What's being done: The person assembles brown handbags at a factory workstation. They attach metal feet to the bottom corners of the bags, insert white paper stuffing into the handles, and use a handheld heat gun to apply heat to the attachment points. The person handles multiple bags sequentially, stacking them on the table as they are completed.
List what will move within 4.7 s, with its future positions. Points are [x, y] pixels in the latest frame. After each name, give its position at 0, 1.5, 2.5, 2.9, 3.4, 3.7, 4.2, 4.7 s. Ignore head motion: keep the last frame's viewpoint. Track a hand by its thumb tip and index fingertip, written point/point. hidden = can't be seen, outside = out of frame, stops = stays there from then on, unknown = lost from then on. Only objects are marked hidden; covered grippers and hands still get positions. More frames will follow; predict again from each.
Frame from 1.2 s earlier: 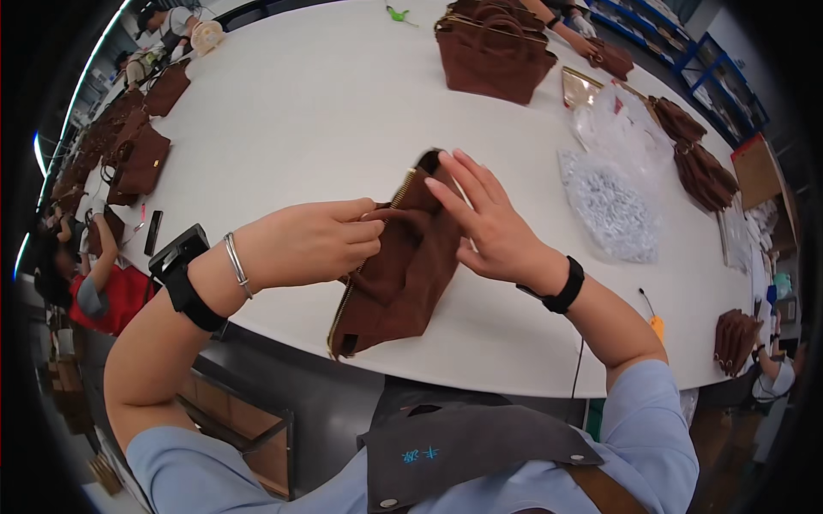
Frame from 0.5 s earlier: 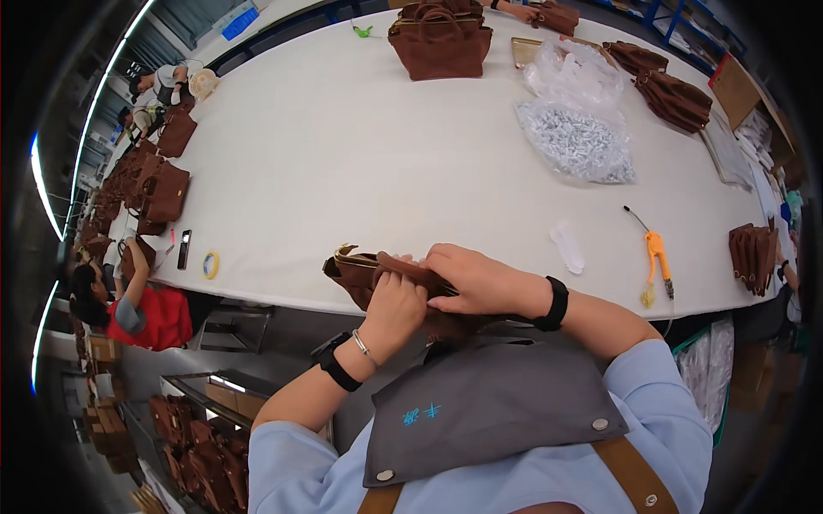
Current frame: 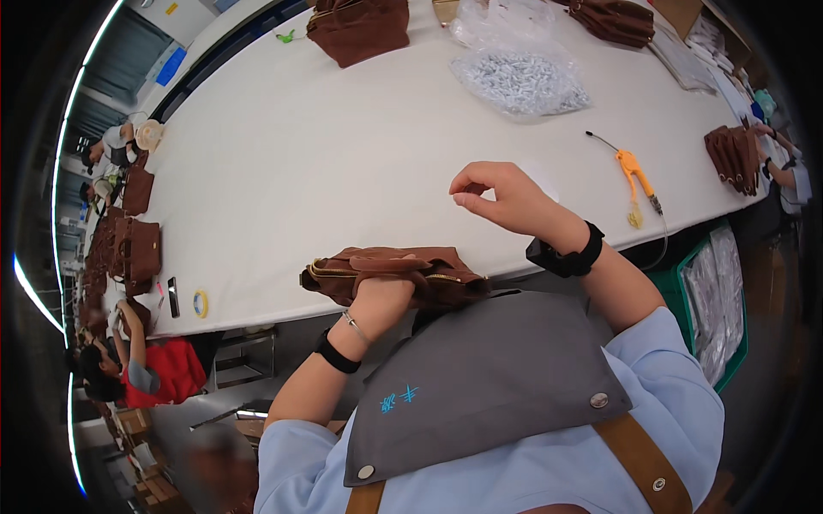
brown handbag: [405, 276] [376, 222] [373, 232] [366, 231] [357, 237] [363, 235] [357, 230] [368, 229]
left hand: [413, 288]/[418, 271] [318, 243]/[331, 207] [318, 255]/[330, 212] [313, 255]/[326, 214] [289, 259]/[310, 229] [288, 257]/[314, 228] [284, 249]/[307, 228] [301, 239]/[308, 227]
right hand: [459, 201]/[457, 196] [512, 151]/[512, 140] [495, 163]/[492, 151] [532, 150]/[531, 144] [495, 272]/[495, 265] [496, 271]/[495, 260] [499, 298]/[498, 289] [539, 286]/[539, 280]

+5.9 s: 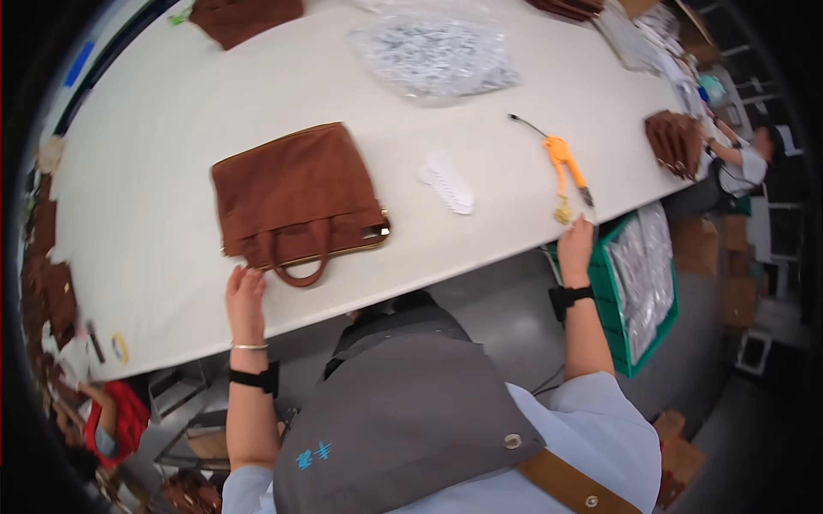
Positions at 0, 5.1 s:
brown handbag: [298, 199] [350, 252]
left hand: [251, 269]/[246, 262] [277, 226]/[270, 227]
right hand: [572, 230]/[581, 213] [390, 271]/[369, 280]

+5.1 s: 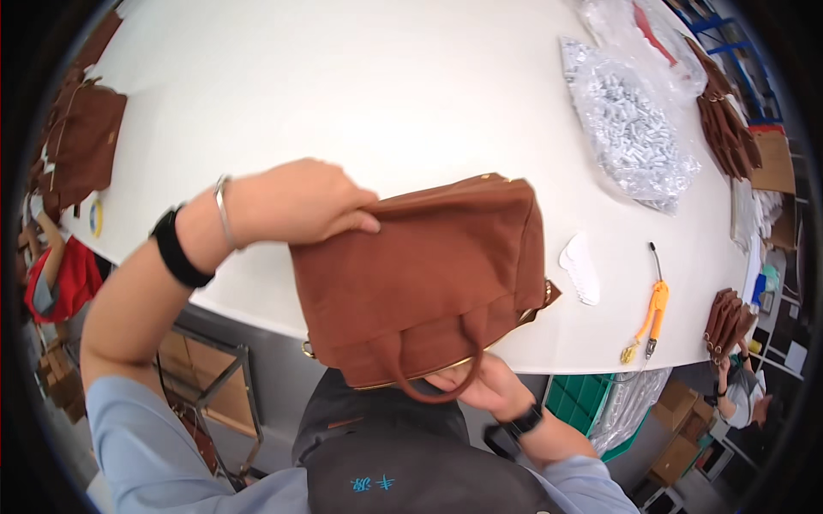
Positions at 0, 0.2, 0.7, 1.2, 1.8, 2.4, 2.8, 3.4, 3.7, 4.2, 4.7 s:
brown handbag: [422, 283] [420, 268] [403, 274] [405, 277] [421, 215] [414, 198] [419, 201] [405, 191] [437, 193] [440, 194] [448, 198]
left hand: [374, 229]/[356, 215] [350, 269]/[343, 213] [325, 282]/[302, 263] [323, 263]/[297, 262] [329, 133]/[298, 144] [479, 335]/[484, 301] [491, 346]/[488, 321] [409, 306]/[398, 300] [364, 298]/[367, 290] [463, 327]/[446, 290] [476, 310]/[431, 267]
right hand: [465, 343]/[433, 336] [528, 357]/[527, 353] [513, 240]/[521, 206] [511, 233]/[521, 214] [512, 175]/[525, 172] [522, 320]/[522, 305] [501, 345]/[492, 330] [501, 347]/[496, 337] [507, 330]/[503, 323] [531, 327]/[530, 325] [521, 351]/[527, 351]

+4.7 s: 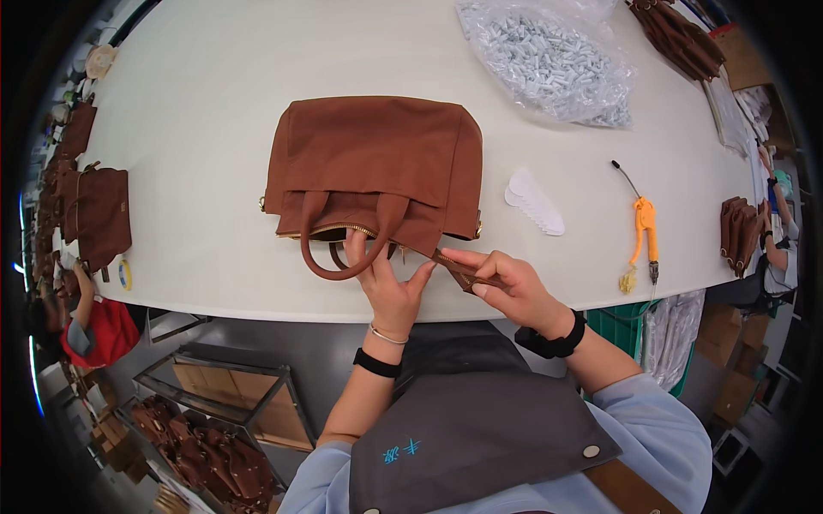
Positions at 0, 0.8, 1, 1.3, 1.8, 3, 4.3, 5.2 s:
brown handbag: [374, 173] [376, 175] [366, 187] [376, 200] [379, 204] [380, 200] [367, 195] [376, 191]
small white zipper pull cover: hidden hidden hidden hidden hidden [477, 208] [332, 285] hidden
left hand: [434, 261]/[381, 233] [269, 248]/[270, 248] [290, 267]/[292, 268] [310, 280]/[311, 280] [318, 282]/[318, 277] [332, 288]/[337, 286] [320, 268]/[332, 273] [310, 264]/[323, 264]
right hand: [477, 287]/[483, 285] [504, 268]/[499, 264] [503, 243]/[502, 241] [548, 78]/[548, 77] [547, 64]/[549, 60] [478, 206]/[478, 201] [334, 291]/[342, 292] [468, 238]/[473, 239]

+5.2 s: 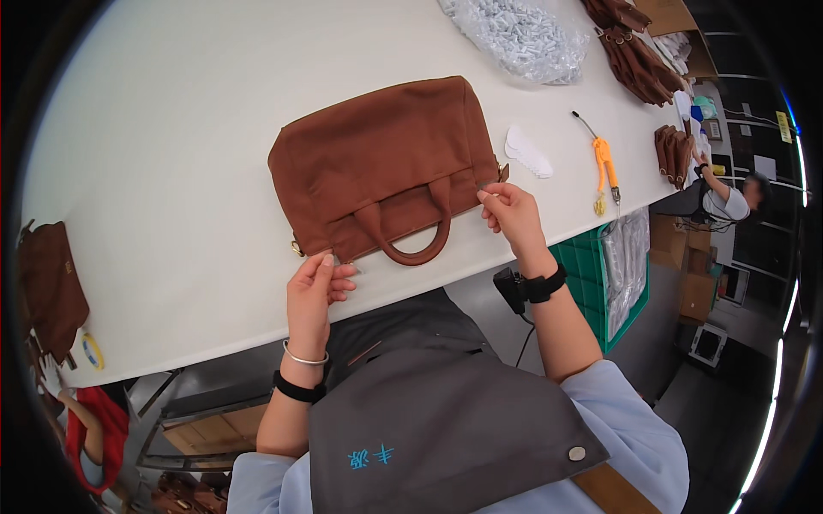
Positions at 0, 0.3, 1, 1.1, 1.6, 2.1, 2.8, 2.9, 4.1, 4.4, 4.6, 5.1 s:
brown handbag: [383, 164] [393, 168] [384, 163] [386, 160] [393, 159] [403, 158] [413, 154] [413, 154] [400, 157] [402, 158] stops
white paper handle wrap: [527, 152] [527, 152] [527, 152] [527, 152] [511, 145] [463, 227] [424, 247] [424, 247] [407, 248] [406, 250] [407, 250] [414, 252]
left hand: [326, 257]/[337, 254] [318, 272]/[322, 265] [314, 252]/[311, 247] [320, 260]/[319, 255] [414, 271]/[412, 252] [417, 268]/[415, 253] [419, 265]/[412, 247] [418, 265]/[411, 247] [394, 240]/[385, 246] [398, 243]/[390, 249] [400, 246]/[395, 247] [404, 249]/[402, 250]
right hand: [479, 193]/[480, 194] [485, 196]/[486, 200] [455, 181]/[448, 178] [475, 182]/[473, 181] [528, 163]/[528, 163] [483, 228]/[472, 221] [439, 248]/[430, 246] [438, 247]/[429, 244] [413, 253]/[417, 262] [410, 252]/[414, 261] [411, 252]/[413, 261] [420, 254]/[418, 263]

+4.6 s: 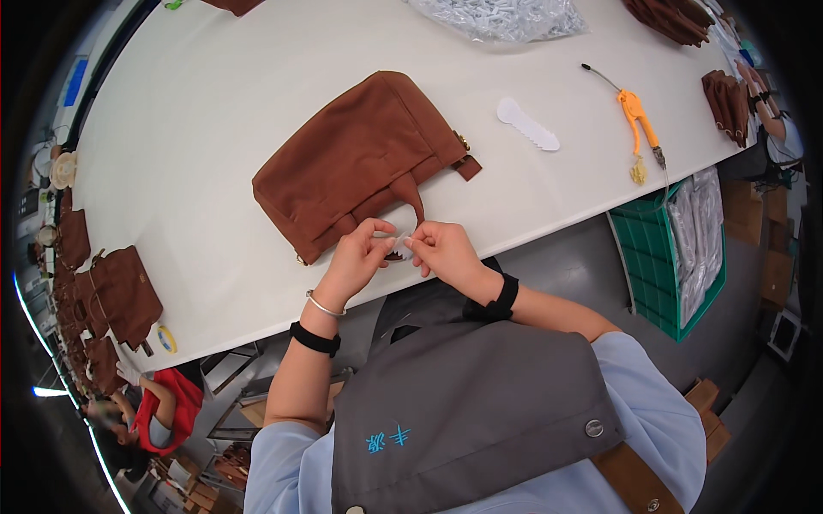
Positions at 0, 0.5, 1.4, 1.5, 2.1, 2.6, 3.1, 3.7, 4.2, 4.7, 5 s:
brown handbag: [358, 162] [357, 162] [363, 159] [358, 165] [602, 125] [686, 93] [691, 97] stops
white paper handle wrap: [401, 242] [407, 243] [403, 237] [406, 241] [601, 205] [681, 150] hidden hidden hidden hidden hidden
pair of brown handbags: [120, 296] [120, 296] [120, 296] [120, 296] [120, 296] [120, 296] [120, 296] [125, 297] [113, 290] [238, 187] [263, 182]
left hand: [395, 238]/[394, 239] [397, 241]/[396, 242] [331, 145]/[315, 130] [320, 126]/[307, 127] [537, 61]/[509, 77] [676, 62]/[669, 50] [219, 194]/[199, 201] [108, 303]/[91, 327] [98, 276]/[88, 273] [197, 173]/[183, 155] [218, 179]/[193, 137]
right hand: [409, 242]/[413, 250] [419, 244]/[420, 252] [415, 229]/[425, 240] [417, 229]/[424, 239] [610, 195]/[607, 189] [693, 153]/[685, 153] [694, 132]/[694, 128] [480, 73]/[474, 66] [461, 104]/[457, 98] [473, 110]/[460, 101] [337, 144]/[306, 104]

